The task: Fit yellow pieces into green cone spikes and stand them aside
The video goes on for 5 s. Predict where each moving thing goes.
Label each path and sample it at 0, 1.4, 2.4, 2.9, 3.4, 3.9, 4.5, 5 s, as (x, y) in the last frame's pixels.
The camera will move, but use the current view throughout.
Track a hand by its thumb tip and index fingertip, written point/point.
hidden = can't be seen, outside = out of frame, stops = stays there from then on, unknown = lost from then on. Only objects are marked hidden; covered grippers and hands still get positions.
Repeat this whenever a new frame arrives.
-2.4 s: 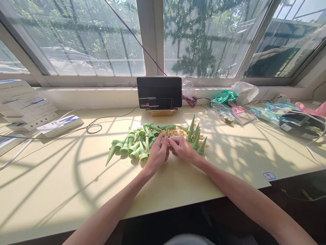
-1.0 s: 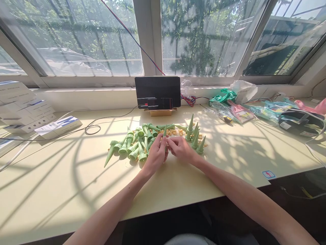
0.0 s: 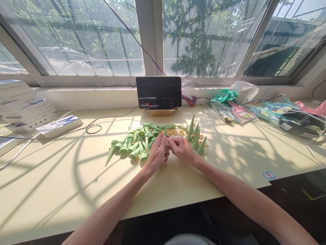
left hand: (168, 135)/(170, 140) (168, 136)/(170, 140) (172, 137)/(169, 134) (170, 136)/(170, 135) (175, 142)/(169, 137) (174, 143)/(166, 143) stops
right hand: (166, 140)/(174, 150) (166, 139)/(175, 150) (171, 130)/(175, 144) (171, 132)/(177, 144) (170, 135)/(178, 146) (168, 137)/(178, 147) (168, 137)/(176, 148) (166, 141)/(176, 149)

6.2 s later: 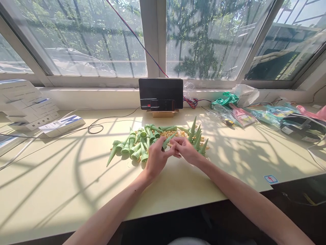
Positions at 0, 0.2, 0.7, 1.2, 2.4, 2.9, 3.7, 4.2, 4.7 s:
left hand: (173, 145)/(167, 147) (173, 146)/(168, 147) (173, 145)/(166, 148) (173, 146)/(167, 149) (173, 145)/(167, 149) (171, 137)/(169, 144) (166, 137)/(170, 143) stops
right hand: (169, 140)/(177, 151) (169, 141)/(177, 152) (168, 143)/(177, 150) (169, 141)/(177, 153) (169, 141)/(177, 152) (173, 133)/(173, 148) (169, 137)/(175, 149) (171, 134)/(174, 147) (177, 129)/(177, 141)

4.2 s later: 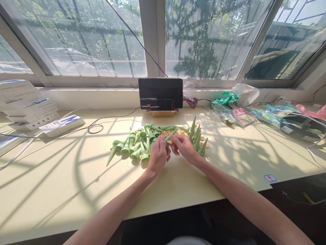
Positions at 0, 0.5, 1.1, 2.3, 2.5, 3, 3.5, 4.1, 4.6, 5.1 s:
green cone spike: (169, 138) (170, 141) (171, 141) (170, 151) (169, 150) (167, 154) stops
left hand: (165, 135)/(169, 141) (167, 136)/(170, 143) (174, 144)/(174, 149) (177, 147)/(174, 156) (188, 161)/(179, 169) (194, 175)/(180, 178) (192, 174)/(181, 178) stops
right hand: (170, 134)/(173, 147) (176, 129)/(177, 140) (171, 135)/(177, 140) (173, 133)/(175, 138) (175, 131)/(178, 141) (168, 136)/(181, 148) (164, 137)/(162, 139) stops

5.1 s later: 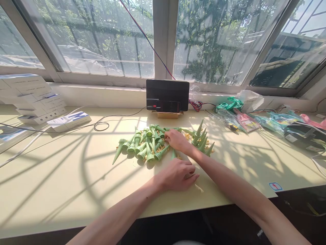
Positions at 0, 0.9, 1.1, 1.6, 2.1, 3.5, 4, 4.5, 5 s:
left hand: (196, 175)/(185, 180) (197, 169)/(187, 177) (191, 159)/(186, 167) (176, 143)/(178, 143) (179, 144)/(180, 147) (179, 144)/(179, 150) stops
right hand: (167, 139)/(166, 141) (180, 144)/(181, 144) (180, 142)/(182, 141) (183, 139)/(184, 141) (181, 140)/(184, 143) (180, 138)/(182, 146) (181, 139)/(182, 143) (178, 141)/(180, 145) (179, 140)/(180, 148)

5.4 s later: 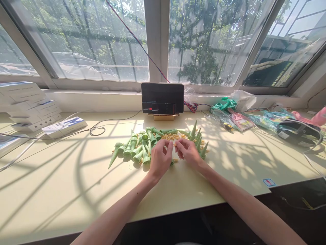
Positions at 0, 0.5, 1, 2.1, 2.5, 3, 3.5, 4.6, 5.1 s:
green cone spike: (172, 161) hidden hidden (169, 149) (170, 147) stops
small yellow piece: (175, 161) (175, 161) hidden (176, 153) stops
left hand: (172, 143)/(171, 150) (171, 149)/(171, 152) (174, 153)/(172, 156) (173, 151)/(170, 145) (172, 148)/(170, 143) (174, 147)/(170, 142) (175, 146)/(171, 149) (178, 148)/(172, 146) (176, 148)/(173, 149)

